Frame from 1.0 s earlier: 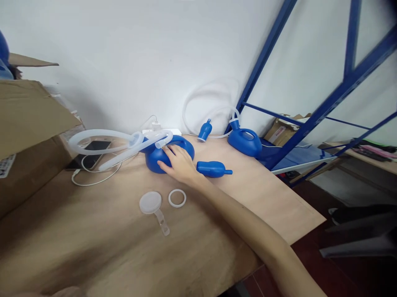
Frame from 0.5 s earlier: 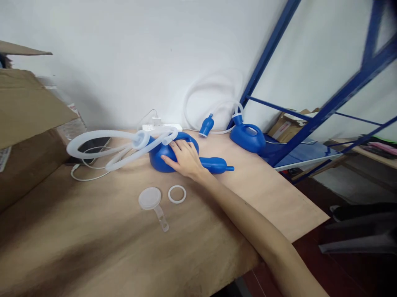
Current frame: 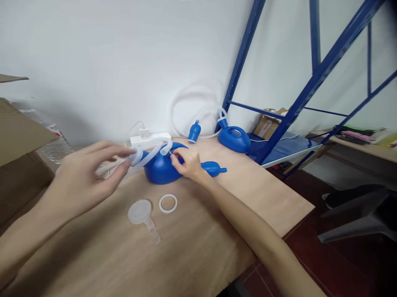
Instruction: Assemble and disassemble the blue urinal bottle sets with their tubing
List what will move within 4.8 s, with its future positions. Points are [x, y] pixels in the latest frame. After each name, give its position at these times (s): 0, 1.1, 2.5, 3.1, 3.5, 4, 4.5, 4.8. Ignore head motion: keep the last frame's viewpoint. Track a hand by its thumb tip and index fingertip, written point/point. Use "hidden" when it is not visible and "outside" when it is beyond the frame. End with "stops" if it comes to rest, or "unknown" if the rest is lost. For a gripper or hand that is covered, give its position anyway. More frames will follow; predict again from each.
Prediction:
white corrugated tube with cap: [127, 159] [125, 184] [125, 185] [124, 185] [124, 184] [126, 184] stops
left hand: [127, 161]/[133, 156] [134, 165]/[145, 145] [130, 166]/[145, 150] [135, 166]/[147, 152] [138, 165]/[145, 152] [135, 167]/[142, 153] [138, 160]/[136, 144] [137, 159]/[138, 139]
right hand: [169, 153]/[170, 155] [143, 167]/[141, 145] [143, 169]/[142, 150] [145, 170]/[141, 147] [142, 170]/[140, 144] [142, 173]/[142, 146] [146, 174]/[145, 141] [144, 170]/[147, 126]

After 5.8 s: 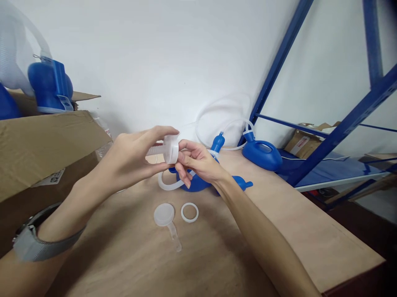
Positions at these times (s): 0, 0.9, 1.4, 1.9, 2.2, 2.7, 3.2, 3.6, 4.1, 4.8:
large blue urinal bottle: [195, 175] [195, 175] [195, 175] [195, 175] [195, 175] [195, 175] [195, 175] [195, 175] [207, 172] [205, 173]
white corrugated tube with cap: [164, 177] [156, 167] [153, 167] [151, 168] [159, 155] [161, 152] [151, 163] [147, 167] stops
white sealing ring: hidden [197, 142] [202, 140] [189, 140] [189, 144] [194, 148] [193, 150] [178, 157] [173, 173] [186, 167]
left hand: [176, 158]/[175, 137] [162, 156]/[161, 131] [156, 157]/[158, 136] [159, 153]/[163, 139] [163, 157]/[170, 141] [157, 156]/[164, 146] [160, 197]/[171, 191] [179, 168]/[180, 146] [174, 182]/[181, 169] [195, 175]/[191, 158]
right hand: [175, 154]/[175, 156] [201, 137]/[203, 146] [204, 145]/[202, 145] [188, 139]/[185, 142] [183, 143]/[182, 144] [196, 151]/[198, 156] [193, 155]/[191, 156] [179, 167]/[177, 168] [183, 173]/[179, 154] [177, 176]/[180, 159]

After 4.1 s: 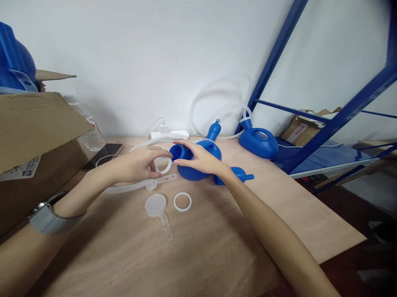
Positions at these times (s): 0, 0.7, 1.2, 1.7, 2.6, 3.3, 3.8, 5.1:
large blue urinal bottle: [198, 161] [198, 162] [197, 163] [195, 163] [199, 162] [200, 161] [209, 156] [209, 156]
white sealing ring: [163, 163] [177, 156] [177, 157] [177, 156] [177, 155] stops
white sealing ring: [182, 201] [182, 201] [182, 201] [182, 201] [182, 201] [182, 201] [186, 205] [198, 166]
blue funnel cup with handle: [234, 175] [234, 175] [234, 175] [234, 175] [234, 175] [234, 175] [227, 178] [209, 185]
left hand: [164, 172]/[173, 159] [185, 165]/[182, 147] [180, 170]/[183, 147] [175, 153]/[179, 147] [175, 154]/[177, 150] unknown
right hand: [174, 163]/[170, 143] [169, 166]/[172, 148] [170, 167]/[174, 150] [173, 158]/[173, 152] [169, 160]/[174, 152] [180, 151]/[180, 136] [223, 192]/[217, 171] [207, 185]/[205, 147]

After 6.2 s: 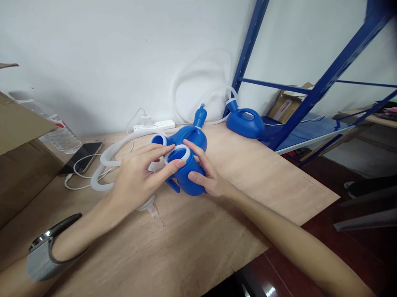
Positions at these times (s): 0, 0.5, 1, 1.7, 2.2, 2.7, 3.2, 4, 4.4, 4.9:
white sealing ring: [177, 154] [179, 159] [179, 158] [187, 151] [188, 152] [186, 159] [186, 155] [189, 156] [188, 154] [194, 141]
blue funnel cup with handle: [190, 174] [190, 177] [191, 177] [195, 174] [196, 177] [195, 184] [195, 179] [194, 177] [195, 174] [196, 164]
left hand: [184, 160]/[181, 149] [188, 163]/[181, 153] [189, 166]/[183, 152] [190, 179]/[190, 142] [187, 169]/[185, 149] [185, 173]/[183, 155] [185, 172]/[182, 150] [187, 174]/[173, 142] [186, 170]/[178, 147] [140, 212]/[155, 192]
right hand: [186, 174]/[179, 141] [185, 180]/[181, 149] [188, 174]/[180, 144] [197, 160]/[187, 144] [198, 156]/[186, 145] [197, 160]/[183, 150] [198, 161]/[186, 148] [199, 168]/[189, 147] [196, 166]/[190, 144] [200, 154]/[198, 134]

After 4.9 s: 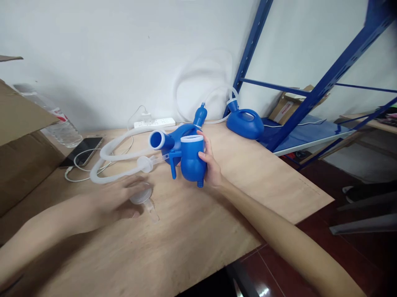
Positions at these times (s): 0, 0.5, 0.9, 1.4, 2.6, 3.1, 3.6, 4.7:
white sealing ring: [192, 139] [179, 148] [176, 156] hidden [172, 159] [174, 162] [177, 165] hidden
blue funnel cup with handle: [192, 160] [186, 168] [185, 176] [183, 183] [185, 178] [186, 182] [188, 185] [188, 172]
translucent round lid with strap: [141, 195] [145, 180] [150, 161] [161, 167] [166, 158] [170, 159] [173, 161] [182, 152]
right hand: [197, 151]/[196, 132] [186, 166]/[181, 145] [184, 177]/[171, 152] [181, 185]/[169, 163] [183, 160]/[173, 144] [186, 166]/[173, 145] [181, 180]/[175, 152] [181, 167]/[183, 138]

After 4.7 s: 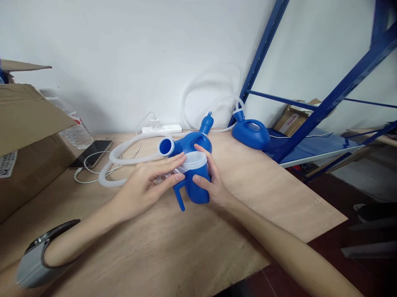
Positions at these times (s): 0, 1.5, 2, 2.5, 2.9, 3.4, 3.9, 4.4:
blue funnel cup with handle: [197, 181] [204, 174] [199, 181] [202, 179] stops
translucent round lid with strap: [193, 160] [207, 151] [200, 160] [204, 155] [206, 155] stops
left hand: [185, 176]/[189, 157] [180, 171]/[184, 168] [178, 175]/[185, 177] [187, 189]/[193, 170] [188, 184]/[189, 171] [181, 183]/[188, 181] [185, 180]/[178, 178] [184, 181]/[180, 175]
right hand: [191, 175]/[192, 146] [201, 164]/[207, 145] [191, 177]/[202, 144] [200, 168]/[202, 146] [198, 169]/[200, 147] [197, 171]/[201, 148] stops

